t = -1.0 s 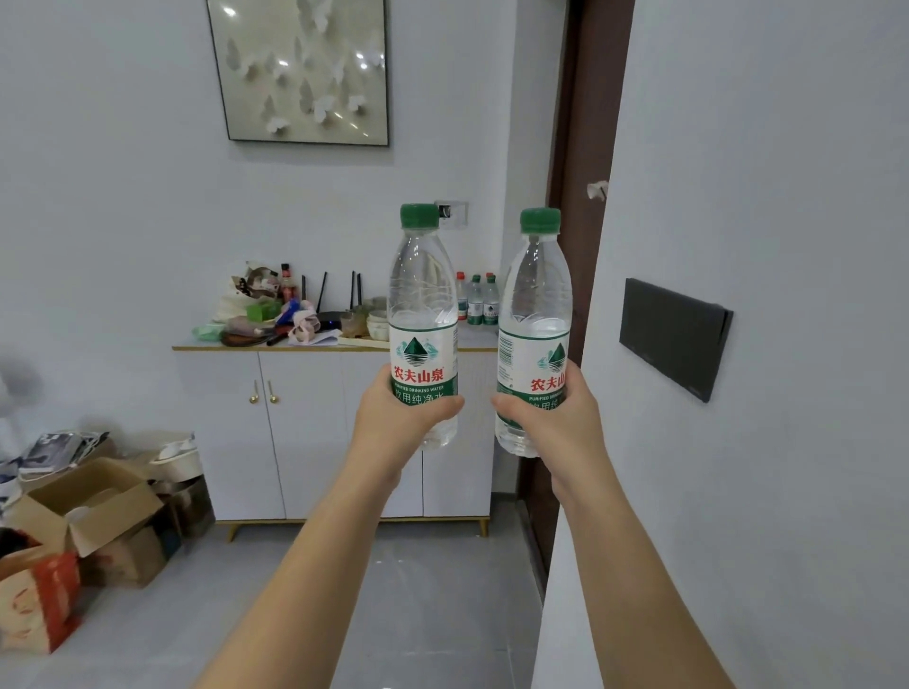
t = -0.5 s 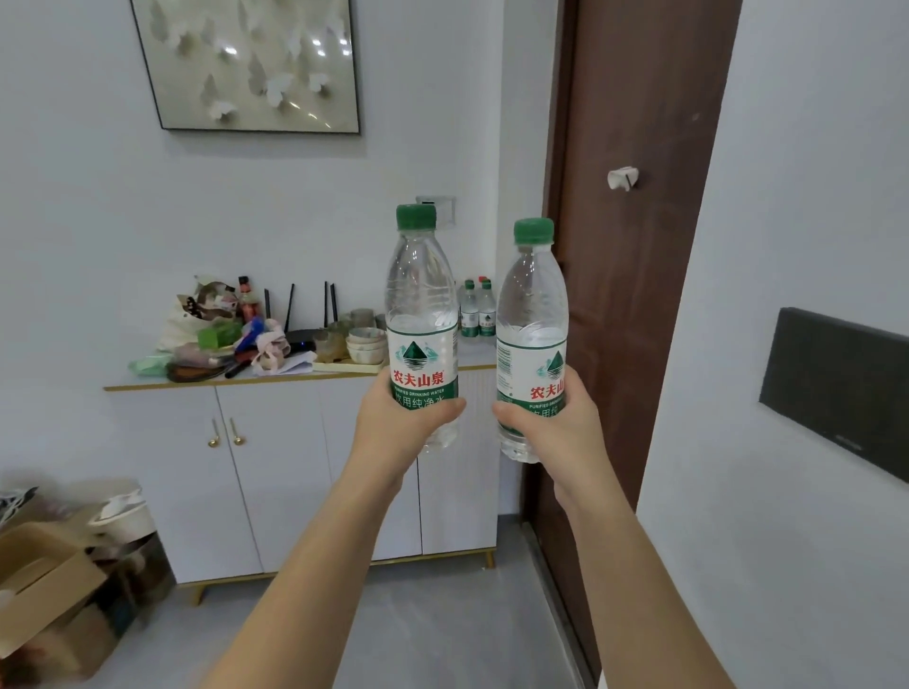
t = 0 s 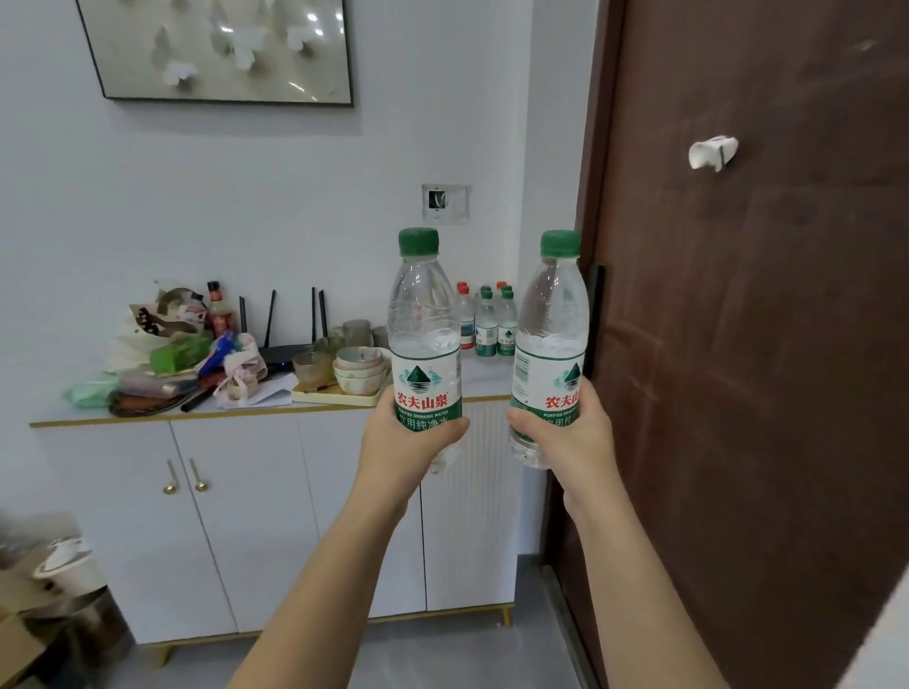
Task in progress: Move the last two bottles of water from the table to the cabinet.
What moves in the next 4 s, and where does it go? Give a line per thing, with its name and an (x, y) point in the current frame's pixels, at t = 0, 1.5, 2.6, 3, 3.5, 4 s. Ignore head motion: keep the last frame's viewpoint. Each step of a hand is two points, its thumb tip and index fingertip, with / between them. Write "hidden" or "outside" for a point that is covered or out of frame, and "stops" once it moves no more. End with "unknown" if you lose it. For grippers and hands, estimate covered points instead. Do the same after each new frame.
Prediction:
green-capped clear water bottle: (425, 351) (446, 343) (444, 335) stops
green-capped clear water bottle: (550, 351) (480, 341) (467, 332) stops
left hand: (467, 424)/(435, 384) (458, 367)/(445, 355) (452, 361)/(443, 349) (451, 357)/(440, 347) (460, 351)/(440, 338) (460, 353)/(438, 342)
right hand: (507, 415)/(537, 370) (465, 363)/(479, 346) (464, 359)/(475, 356) (465, 354)/(472, 354) (490, 353)/(523, 337) (484, 353)/(519, 335)

